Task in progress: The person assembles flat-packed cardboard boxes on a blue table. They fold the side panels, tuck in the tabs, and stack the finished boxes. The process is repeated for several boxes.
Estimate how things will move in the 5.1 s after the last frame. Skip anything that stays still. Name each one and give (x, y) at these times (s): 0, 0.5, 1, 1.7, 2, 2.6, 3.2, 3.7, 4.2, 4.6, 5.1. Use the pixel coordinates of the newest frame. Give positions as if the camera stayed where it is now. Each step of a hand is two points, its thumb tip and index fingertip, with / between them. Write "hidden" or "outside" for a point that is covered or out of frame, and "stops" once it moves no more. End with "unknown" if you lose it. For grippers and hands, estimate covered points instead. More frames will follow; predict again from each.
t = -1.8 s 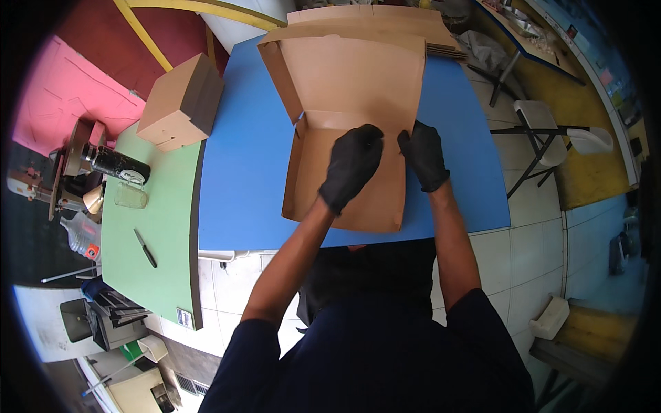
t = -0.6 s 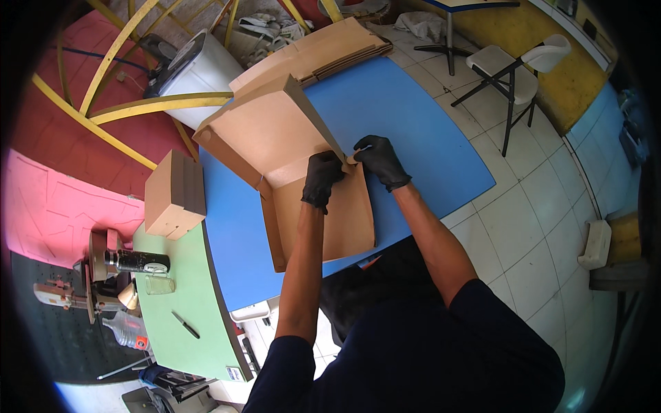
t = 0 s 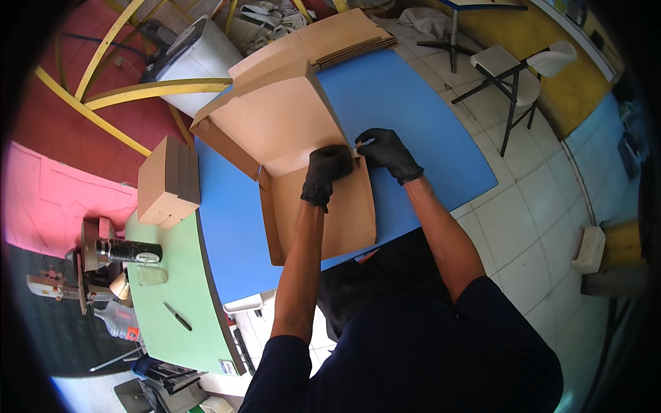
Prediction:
folded brown cardboard box: (293, 163) (307, 162) (337, 147) (338, 132) (340, 128) (341, 128) (339, 128) (338, 128) (338, 132) (337, 135) (336, 144)
left hand: (349, 159)/(347, 159) (357, 154)/(357, 156) (291, 179)/(282, 179) (314, 172)/(302, 162) (312, 175)/(293, 171) (308, 178)/(303, 172) (311, 175)/(303, 172) (310, 178)/(305, 176) (308, 183)/(304, 180) (301, 185)/(289, 179) (313, 195)/(279, 180)
right hand: (359, 152)/(357, 146) (363, 182)/(367, 167) (391, 128)/(387, 120) (301, 166)/(309, 162) (306, 169)/(305, 161) (303, 177)/(308, 179) (300, 177)/(306, 178) (307, 173)/(306, 176) (310, 178)/(309, 178) (306, 179)/(304, 178) (302, 187)/(309, 183)

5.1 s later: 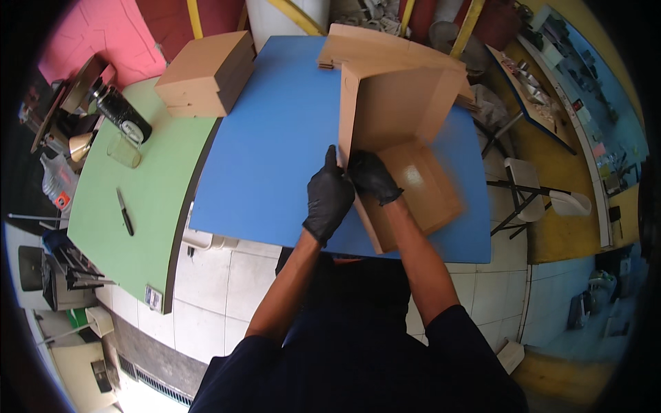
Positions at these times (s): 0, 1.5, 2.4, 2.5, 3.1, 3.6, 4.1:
folded brown cardboard box: (398, 153) (389, 176) (365, 167) (356, 164) (200, 31) (192, 52) (191, 53)
stack of closed cardboard boxes: (207, 74) (207, 74) (207, 74) (207, 74) (207, 74) (207, 74) (196, 91)
left hand: (350, 179)/(329, 146) (329, 218)/(321, 203) (331, 213)/(322, 188) (324, 203)/(313, 182) (224, 150)/(211, 139) (242, 181)/(237, 172) (240, 170)/(225, 156)
right hand: (342, 167)/(347, 167) (402, 240)/(413, 211) (399, 228)/(395, 208) (397, 221)/(398, 198) (241, 57)/(230, 32) (215, 76)/(211, 51) (215, 89)/(223, 43)

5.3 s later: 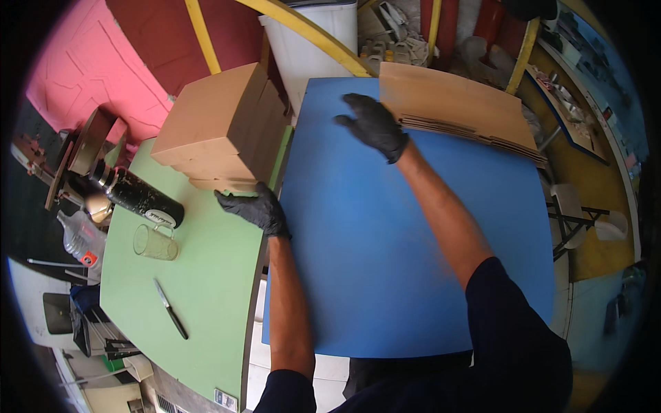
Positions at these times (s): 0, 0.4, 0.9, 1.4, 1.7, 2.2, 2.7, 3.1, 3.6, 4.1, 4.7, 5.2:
folded brown cardboard box: (210, 119) (220, 110) stops
flat brown cardboard box blank: (456, 101) (456, 100) (457, 103) (479, 182) (438, 262) (450, 240) (502, 295) (495, 324) (513, 330) (508, 364) (489, 348) (467, 336)
left hand: (257, 187)/(218, 191) (249, 193)/(214, 195) (240, 198)/(208, 197) (261, 242)/(234, 234) (309, 239)/(306, 225) (428, 206)/(386, 151) (560, 209)/(557, 161) (547, 255)/(554, 248) unknown
right hand: (336, 121)/(344, 96) (445, 124)/(443, 121) (446, 105)/(440, 100) (527, 243)/(522, 230) (537, 230)/(545, 216) (562, 173)/(565, 156) (602, 209)/(620, 196) (608, 254)/(607, 231) (601, 286)/(601, 245) (603, 320)/(607, 283) (596, 299)/(604, 264) (601, 256)/(616, 225)

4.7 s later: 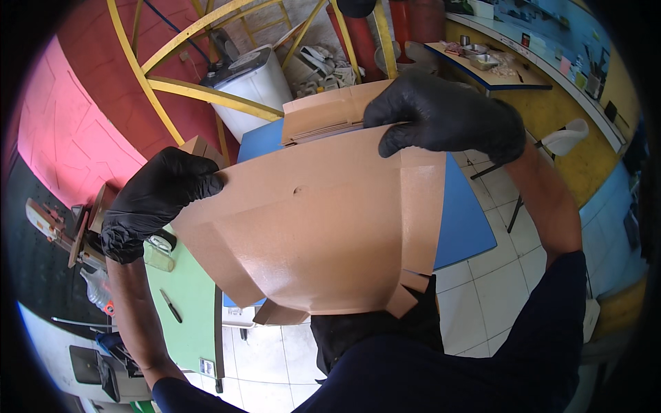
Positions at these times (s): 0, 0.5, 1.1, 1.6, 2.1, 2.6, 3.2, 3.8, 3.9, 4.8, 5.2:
flat brown cardboard box blank: (325, 243) (319, 250) (331, 220) (345, 217) (330, 215) (336, 218) (331, 215) (320, 194) (320, 180) (331, 198) (347, 229)
left hand: (218, 189)/(208, 180) (217, 190)/(224, 170) (230, 156)/(229, 158) (235, 157)/(234, 160) (213, 156)/(229, 150) (245, 163)/(262, 166) (248, 176)/(261, 171) (258, 190)/(262, 185) (266, 194)/(268, 190) (283, 199)/(286, 199) (295, 218)/(303, 222)
right hand: (388, 156)/(372, 128) (392, 128)/(378, 97) (406, 78)/(389, 62) (363, 104)/(357, 88) (368, 71)/(357, 69) (382, 113)/(368, 112) (372, 125)/(360, 126) (359, 145)/(353, 141) (360, 144)/(355, 140) (377, 173)/(372, 176) (385, 195)/(378, 203)

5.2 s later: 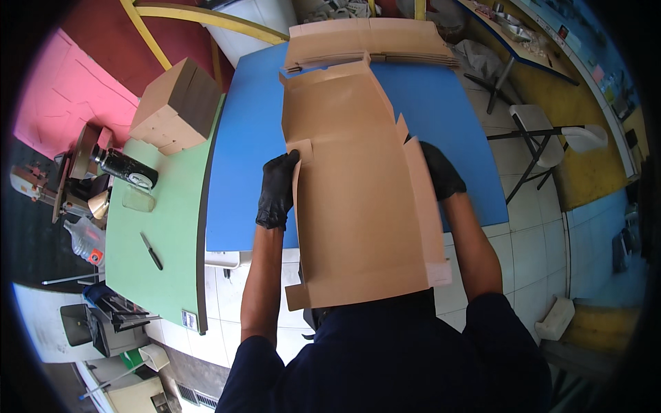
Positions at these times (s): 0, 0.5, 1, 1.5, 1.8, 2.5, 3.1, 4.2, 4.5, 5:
flat brown cardboard box blank: (353, 170) (346, 195) (350, 189) (344, 179) (351, 176) (354, 176) (390, 158) (415, 84) (371, 129) (366, 186)
left hand: (293, 151)/(302, 156) (301, 207)/(309, 212) (310, 231)/(320, 237) (315, 258)/(321, 263) (312, 253)/(317, 256) (330, 273)/(333, 283) (370, 282)/(372, 251) unknown
right hand: (401, 138)/(391, 145) (402, 193)/(395, 203) (405, 211)/(399, 215) (408, 237)/(403, 232) (414, 234)/(409, 219) (424, 248)/(415, 250) (465, 227)/(472, 207) unknown

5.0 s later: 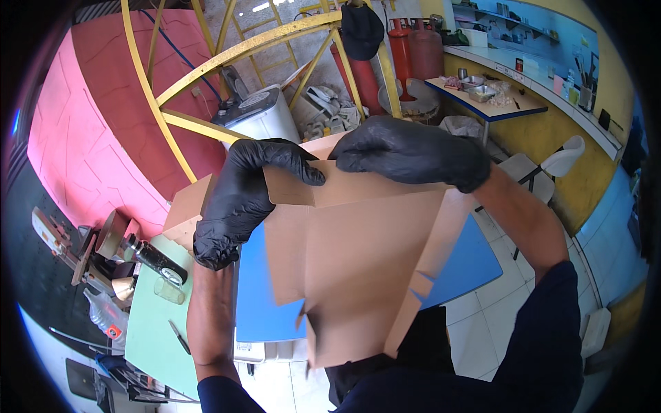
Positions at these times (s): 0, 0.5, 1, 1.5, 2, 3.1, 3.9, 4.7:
flat brown cardboard box blank: (356, 274) (368, 269) (355, 276) (343, 265) (317, 253) (349, 271) (364, 268) (362, 266)
left hand: (299, 195)/(312, 179) (309, 212)/(301, 193) (286, 221)/(270, 202) (257, 207)/(242, 193) (202, 278)/(205, 279) (428, 278)/(427, 274) (443, 266)/(440, 270) (442, 265)/(441, 270)
right hand: (355, 162)/(342, 157) (327, 199)/(317, 194) (367, 200)/(354, 184) (399, 181)/(384, 150) (451, 230)/(442, 197) (446, 278)/(440, 255) (442, 283)/(452, 277) (442, 278)/(450, 270)

